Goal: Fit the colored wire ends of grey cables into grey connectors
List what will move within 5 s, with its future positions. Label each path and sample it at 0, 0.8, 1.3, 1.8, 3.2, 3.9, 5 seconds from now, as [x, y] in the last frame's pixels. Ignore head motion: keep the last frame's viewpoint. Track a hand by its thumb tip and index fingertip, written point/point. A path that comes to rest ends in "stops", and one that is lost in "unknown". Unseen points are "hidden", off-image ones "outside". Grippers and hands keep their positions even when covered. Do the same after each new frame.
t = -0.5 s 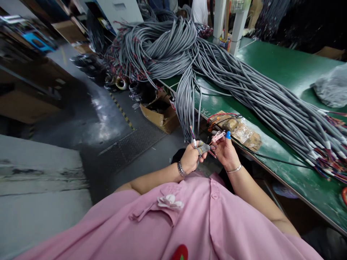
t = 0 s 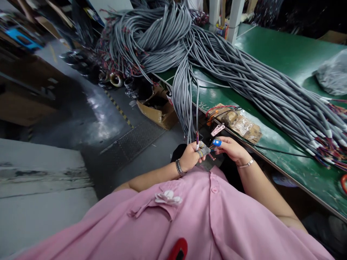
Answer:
grey cable with colored wire ends: [198, 147] [199, 148] [192, 143] [196, 138] [192, 139] [194, 138] [191, 137]
left hand: [210, 150]/[206, 153] [212, 152]/[207, 156] [206, 144]/[204, 148] [210, 140]/[206, 144] [206, 140]/[202, 145] [206, 137]/[203, 142] [205, 135]/[201, 142]
right hand: [214, 143]/[215, 147] [215, 147]/[217, 151] [229, 128]/[217, 135] [224, 125]/[216, 131] [226, 125]/[216, 130] [222, 125]/[216, 128] [220, 128]/[217, 132]

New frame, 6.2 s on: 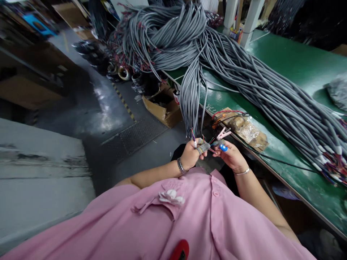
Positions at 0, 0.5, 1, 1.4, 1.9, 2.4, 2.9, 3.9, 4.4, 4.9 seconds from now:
grey cable with colored wire ends: [196, 144] [205, 151] [199, 145] [203, 149] [200, 148] stops
left hand: [209, 145]/[207, 149] [217, 158]/[211, 163] [212, 146]/[208, 151] [215, 155]/[212, 158] [213, 151]/[210, 155] [209, 147]/[206, 151] [213, 151]/[210, 155] [211, 147]/[207, 151] stops
right hand: [221, 147]/[218, 145] [215, 151]/[215, 151] [217, 155]/[216, 150] [216, 149]/[214, 150] [214, 149]/[215, 151] [215, 149]/[214, 150] [214, 146]/[215, 149] [214, 148]/[214, 150] [213, 151]/[214, 153] [215, 148]/[216, 150]

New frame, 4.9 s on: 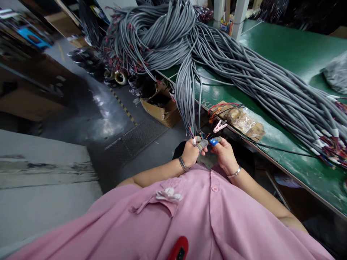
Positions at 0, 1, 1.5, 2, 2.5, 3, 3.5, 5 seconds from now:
left hand: [207, 141]/[205, 146] [212, 137]/[208, 140] [210, 139]/[207, 143] [210, 135]/[207, 140] stops
right hand: [212, 141]/[213, 143] [227, 122]/[220, 125] [226, 124]/[219, 127] [225, 122]/[219, 125] [230, 122]/[219, 126] [225, 123]/[219, 126] [228, 122]/[219, 126] [232, 130]/[222, 134]

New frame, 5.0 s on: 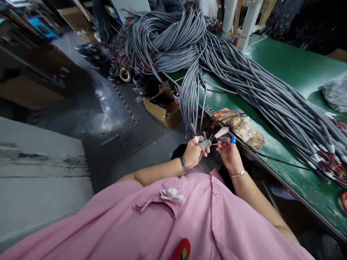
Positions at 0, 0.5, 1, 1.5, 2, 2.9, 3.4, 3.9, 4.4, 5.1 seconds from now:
grey cable with colored wire ends: [197, 141] [198, 148] [204, 151] [202, 149] [203, 150] [196, 142] [200, 138] [200, 138] [197, 143] [196, 146]
left hand: [211, 141]/[206, 146] [212, 150]/[208, 154] [217, 158]/[212, 160] [216, 155]/[211, 158] [216, 155]/[210, 160] [211, 145]/[208, 149] [214, 142]/[209, 145] [213, 141]/[209, 145] [210, 145]/[206, 150] [211, 149]/[207, 154]
right hand: [234, 138]/[223, 141] [214, 147]/[214, 148] [216, 147]/[216, 149] [218, 147]/[215, 147] [214, 148]/[214, 151] [229, 132]/[218, 137] [229, 129]/[220, 134] [231, 129]/[221, 134] [214, 152]/[213, 147] [225, 144]/[218, 149]

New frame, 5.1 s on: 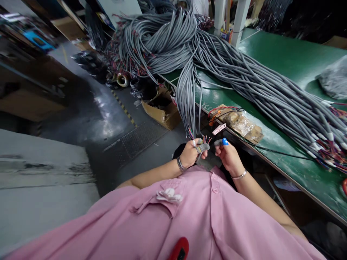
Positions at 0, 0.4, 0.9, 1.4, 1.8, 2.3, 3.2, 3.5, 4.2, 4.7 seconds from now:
grey cable with colored wire ends: [195, 144] [198, 145] [198, 145] [197, 145] [196, 143] [196, 142] [197, 135] stops
left hand: [209, 145]/[206, 151] [212, 148]/[208, 153] [211, 147]/[208, 152] [210, 146]/[207, 151] [209, 144]/[206, 147] [207, 142]/[205, 148] [210, 135]/[207, 139] [211, 137]/[208, 141] [208, 135]/[205, 140] [208, 135]/[205, 140]
right hand: [223, 140]/[217, 145] [213, 145]/[212, 146] [213, 145]/[214, 146] [212, 145]/[215, 141] [213, 146]/[216, 142] [213, 145]/[217, 141] [227, 123]/[219, 130] stops

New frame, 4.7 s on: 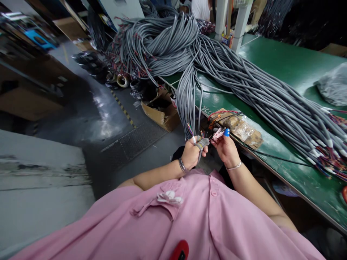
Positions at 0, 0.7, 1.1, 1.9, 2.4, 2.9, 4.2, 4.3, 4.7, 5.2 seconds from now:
grey cable with colored wire ends: [195, 141] [191, 140] [195, 141] [194, 142] [199, 142] [185, 145] [178, 149] [179, 151] [185, 154] [199, 156]
left hand: [208, 139]/[204, 145] [205, 137]/[201, 143] [208, 139]/[204, 145] [207, 139]/[202, 142] [209, 139]/[204, 144] [197, 142]/[193, 146] [191, 151]/[193, 149] [193, 153]/[194, 151] [200, 159]/[201, 158] [207, 166]/[205, 163]
right hand: [227, 130]/[218, 135] [226, 130]/[217, 134] [225, 130]/[218, 132] [226, 130]/[217, 134] [225, 131]/[217, 134] [240, 144]/[217, 141] [231, 169]/[231, 161] [233, 170]/[233, 161] [220, 171]/[219, 168] [200, 155]/[203, 157]

